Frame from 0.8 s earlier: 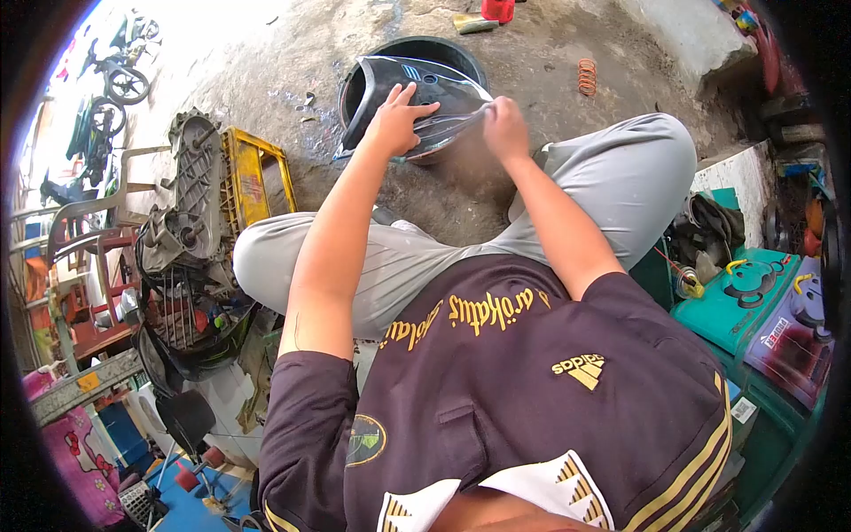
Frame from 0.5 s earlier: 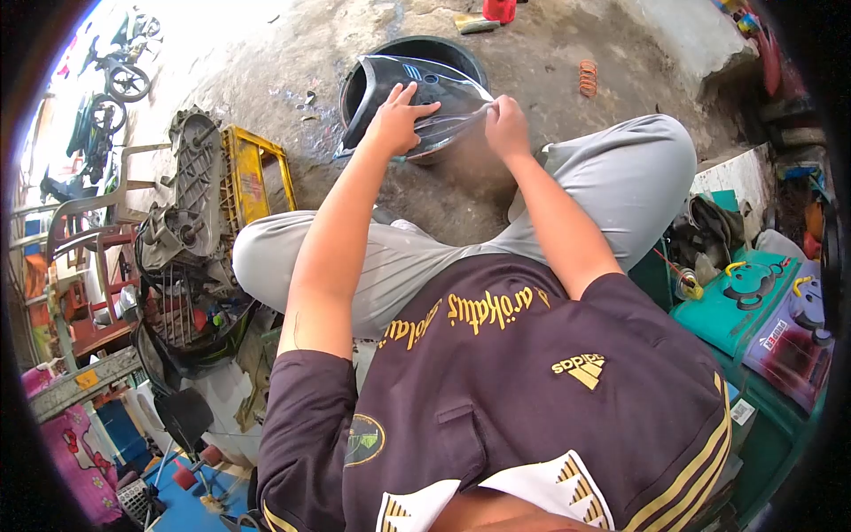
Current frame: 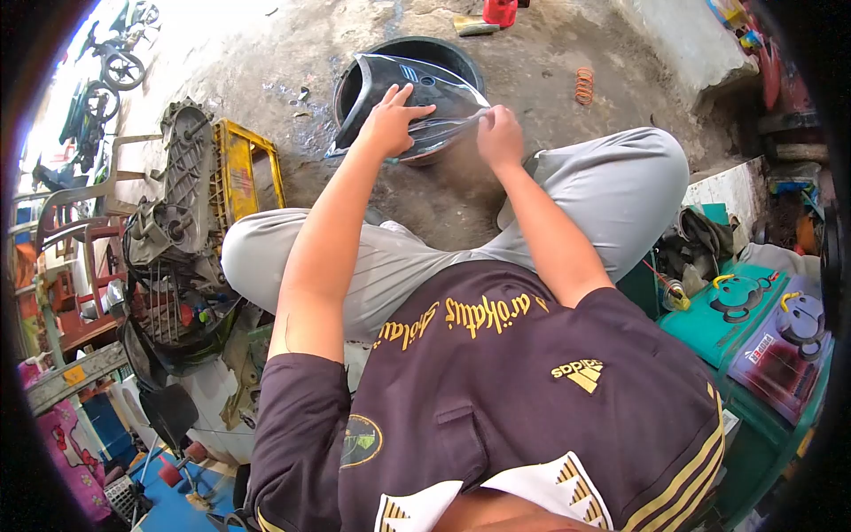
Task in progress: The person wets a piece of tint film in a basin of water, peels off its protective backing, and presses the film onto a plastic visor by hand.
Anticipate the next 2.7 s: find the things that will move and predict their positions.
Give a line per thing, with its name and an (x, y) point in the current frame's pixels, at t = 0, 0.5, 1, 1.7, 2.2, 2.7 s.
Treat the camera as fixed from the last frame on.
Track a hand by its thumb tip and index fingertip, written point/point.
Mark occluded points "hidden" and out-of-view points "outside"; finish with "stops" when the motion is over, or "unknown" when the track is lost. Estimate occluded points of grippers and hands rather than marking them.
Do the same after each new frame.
left hand: (404, 138)/(435, 109) (410, 105)/(415, 72) (399, 111)/(394, 82) (399, 103)/(392, 74) stops
right hand: (483, 115)/(487, 115) (470, 83)/(472, 78) (447, 68)/(446, 66) (437, 76)/(440, 75) (441, 65)/(444, 66) (444, 66)/(447, 62)

